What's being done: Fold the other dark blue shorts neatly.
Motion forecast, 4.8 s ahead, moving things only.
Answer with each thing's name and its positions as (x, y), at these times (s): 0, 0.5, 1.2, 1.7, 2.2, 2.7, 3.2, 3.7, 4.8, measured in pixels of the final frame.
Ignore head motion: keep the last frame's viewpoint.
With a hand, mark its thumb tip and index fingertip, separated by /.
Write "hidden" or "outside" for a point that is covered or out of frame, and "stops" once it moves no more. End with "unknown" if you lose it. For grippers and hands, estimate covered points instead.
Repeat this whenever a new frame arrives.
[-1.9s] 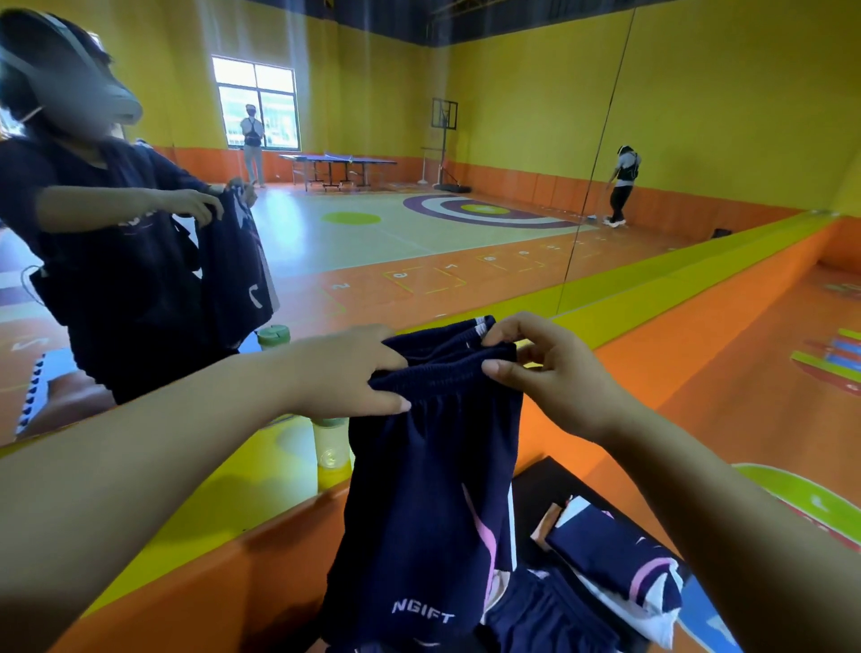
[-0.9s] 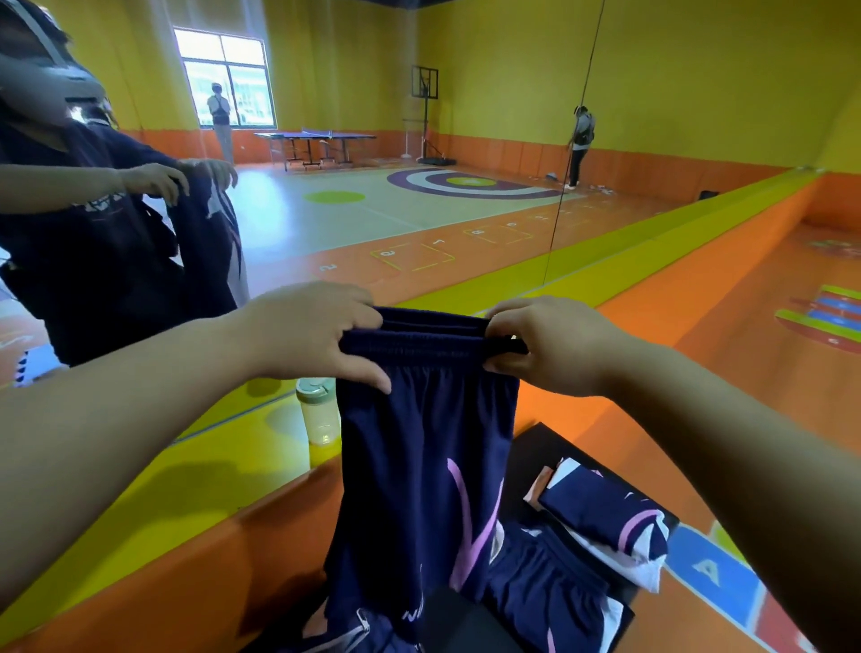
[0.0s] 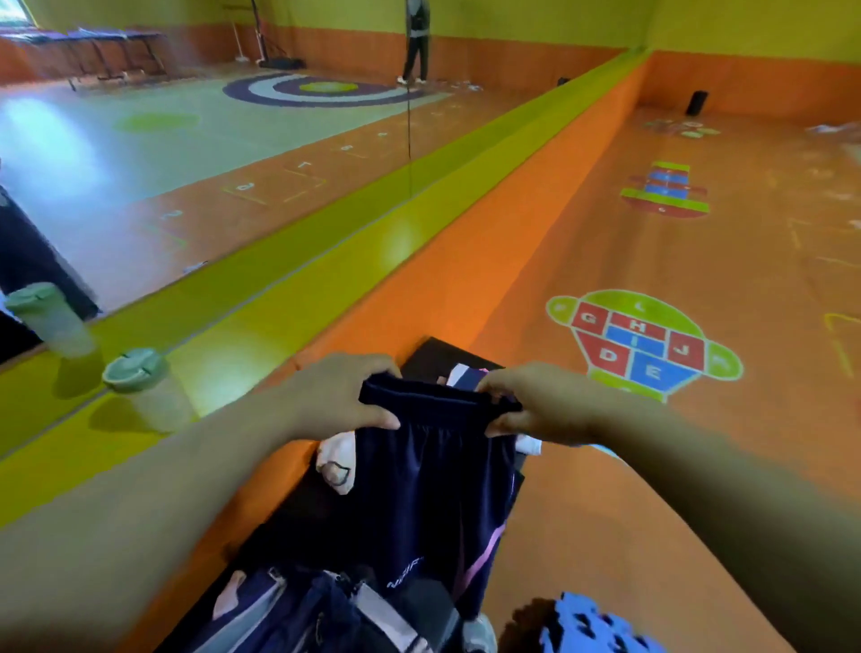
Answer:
dark blue shorts with pink stripe: (437, 491) (494, 406) (465, 467) (458, 507) (460, 494) (454, 510) (450, 511) (455, 474) (464, 477)
right hand: (484, 429)/(474, 404) (535, 348)/(528, 336) (513, 528)/(501, 509) (498, 567)/(491, 544) (487, 470)/(493, 457) (479, 518)/(511, 513) (477, 505)/(490, 516) (486, 493)/(499, 504) (488, 474)/(502, 481)

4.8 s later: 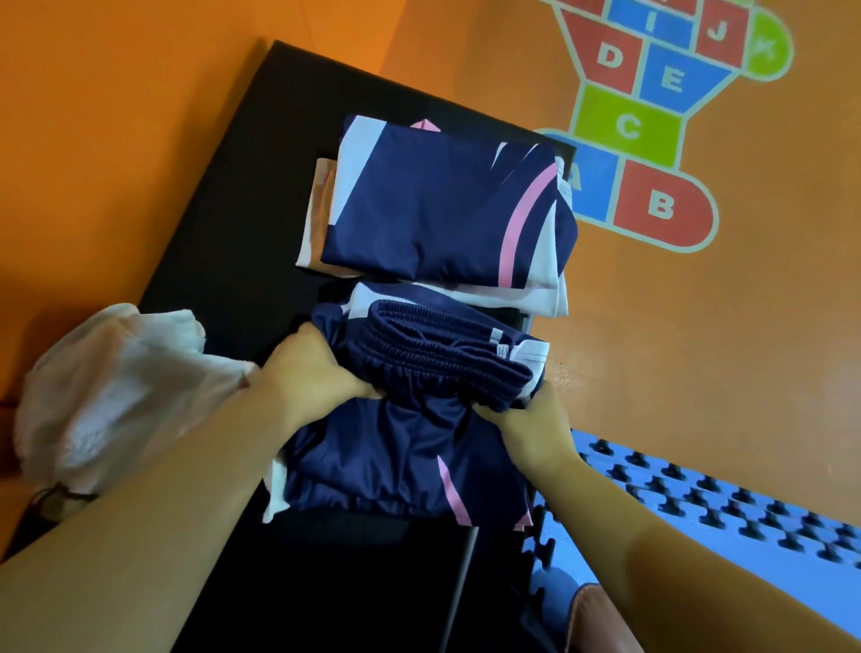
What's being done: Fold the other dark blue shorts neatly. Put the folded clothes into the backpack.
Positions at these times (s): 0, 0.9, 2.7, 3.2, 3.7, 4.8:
dark blue shorts with pink stripe: (417, 411) (405, 400) (286, 482) outside outside outside
folded navy and black shorts pile: hidden hidden (441, 554) outside outside outside
left hand: (400, 395)/(354, 347) (403, 422)/(406, 398) outside/(115, 605) unknown
right hand: (469, 402)/(492, 385) (365, 520)/(459, 333) (362, 484)/(259, 392) unknown

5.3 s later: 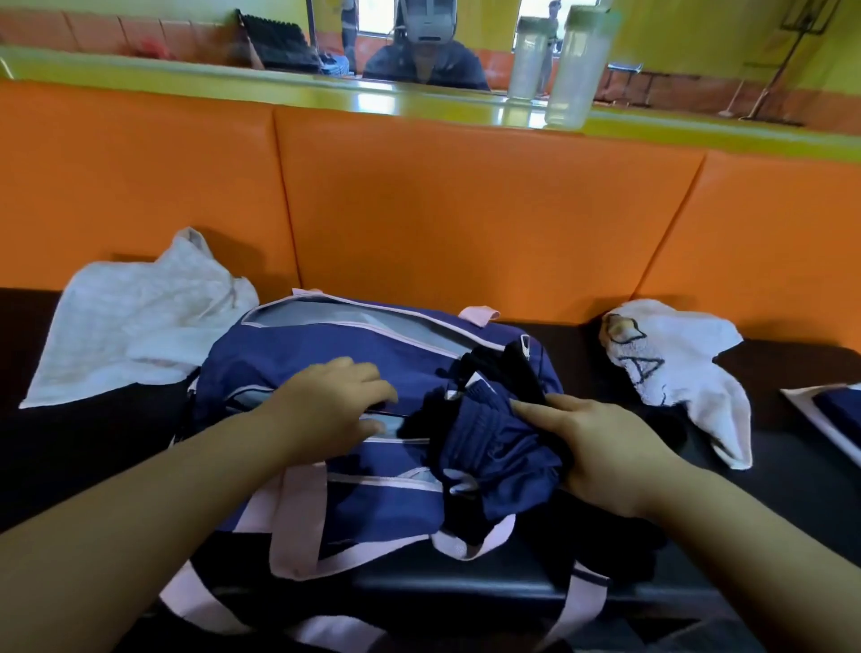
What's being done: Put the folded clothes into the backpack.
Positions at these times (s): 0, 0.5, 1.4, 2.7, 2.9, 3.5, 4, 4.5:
dark blue shorts with pink stripe: (498, 451) (513, 448) (372, 354) (411, 402) (399, 394) (403, 423) (396, 406) (390, 414)
navy bag with pink straps: (366, 431) (373, 427) (374, 392) (377, 437) (374, 427) (378, 433) (380, 428) (376, 442)
left hand: (379, 432)/(389, 402) (402, 346)/(403, 350) (410, 241)/(414, 253) (355, 370)/(397, 355) (365, 359)/(390, 354) (371, 476)/(351, 452) (358, 529)/(367, 505) (360, 512)/(390, 517)
right hand: (529, 459)/(496, 392) (549, 489)/(499, 427) (412, 404)/(372, 347) (455, 455)/(449, 436) (437, 435)/(434, 415) (457, 497)/(424, 435) (460, 441)/(430, 417) (445, 475)/(410, 399)

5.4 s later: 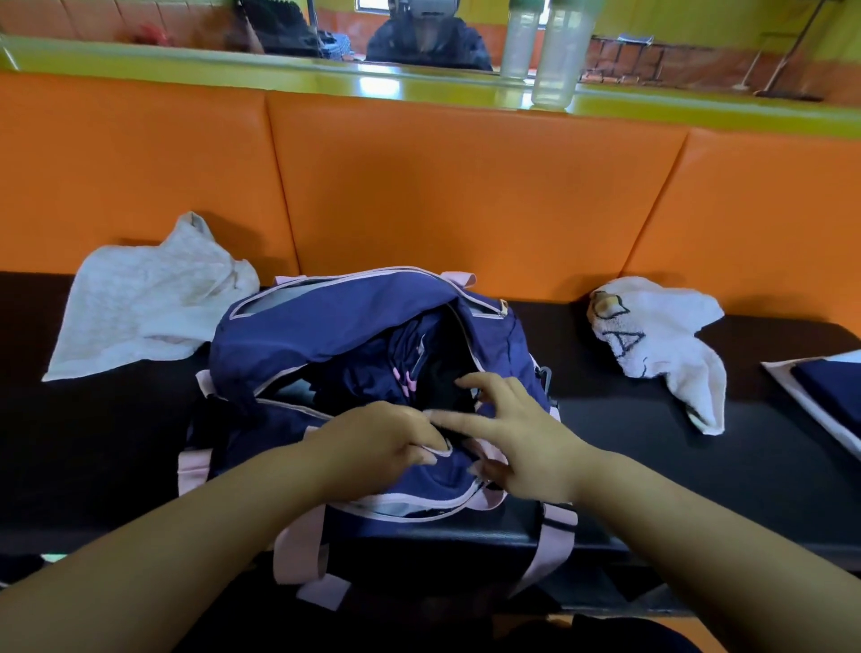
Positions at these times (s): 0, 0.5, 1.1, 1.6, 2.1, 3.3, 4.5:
dark blue shorts with pink stripe: (390, 364) (390, 364) (390, 364) (418, 380) (411, 381) (414, 388) hidden
navy bag with pink straps: (377, 397) (371, 405) (368, 413) (368, 416) (372, 419) (403, 363) (403, 363)
left hand: (439, 448)/(457, 439) (439, 420)/(438, 430) (394, 424)/(402, 381) (379, 422)/(395, 391) (389, 426)/(406, 399) (386, 416)/(400, 351) (720, 454)/(700, 433)
right hand: (474, 465)/(430, 414) (489, 414)/(520, 432) (513, 413)/(510, 412) (451, 397)/(416, 372) (437, 405)/(388, 375) (465, 431)/(450, 362) outside

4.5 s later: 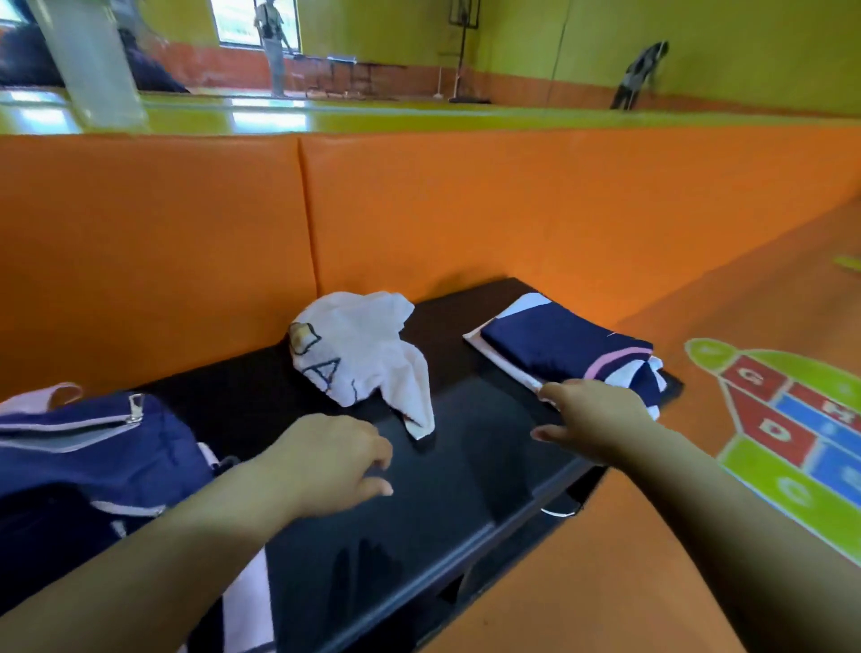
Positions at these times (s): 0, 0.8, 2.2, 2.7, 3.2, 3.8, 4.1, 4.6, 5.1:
folded navy, white and pink shirts: (568, 350) (560, 356) (547, 405) (529, 402) (524, 390) (504, 463) (406, 478) outside outside
navy bag with pink straps: (94, 498) (94, 498) (94, 498) (94, 498) (94, 498) (94, 498) outside (48, 587) (76, 608)
left hand: (402, 480)/(389, 459) (537, 352)/(538, 334) (502, 396)/(462, 347) (498, 402)/(494, 391) (480, 410)/(526, 400) (351, 490)/(362, 473) (110, 591)/(144, 569) outside outside
right hand: (527, 427)/(537, 393) (569, 369)/(587, 348) (588, 407)/(621, 417) (533, 410)/(524, 368) (495, 414)/(524, 376) (518, 465)/(502, 419) (439, 494)/(418, 413) outside outside

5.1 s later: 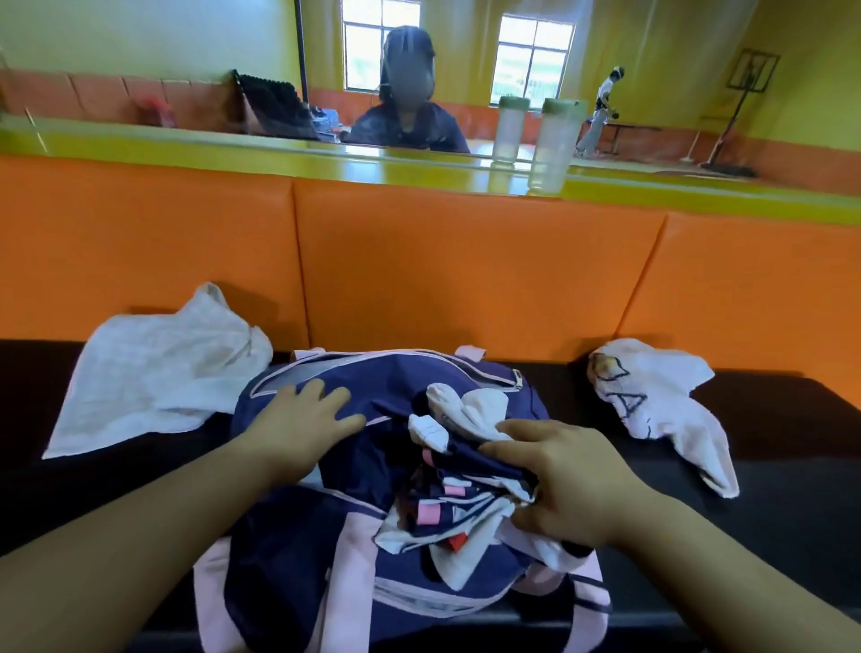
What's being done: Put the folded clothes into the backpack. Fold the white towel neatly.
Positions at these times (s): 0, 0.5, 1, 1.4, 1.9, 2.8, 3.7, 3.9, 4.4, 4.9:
folded navy, white and pink shirts: (457, 482) (411, 451) (406, 400) (435, 401) (444, 458) (483, 460) (500, 465) (521, 462) stops
navy bag with pink straps: (377, 491) (369, 486) (371, 471) (382, 473) (383, 489) (411, 483) stops
left hand: (309, 437)/(363, 411) (327, 362)/(351, 349) (334, 337)/(389, 308) (351, 343)/(402, 318) (375, 403)/(416, 354) (393, 480)/(392, 455) (418, 492)/(436, 440) (372, 526)/(413, 478) (570, 496)/(545, 495) (679, 440)/(672, 417)
right hand: (515, 519)/(478, 457) (480, 475)/(434, 457) (428, 404)/(423, 363) (452, 402)/(478, 382) (464, 428)/(478, 397) (506, 466)/(499, 450) (508, 456)/(501, 420) (528, 505)/(531, 468) (662, 507)/(655, 480) (743, 466)/(755, 450)

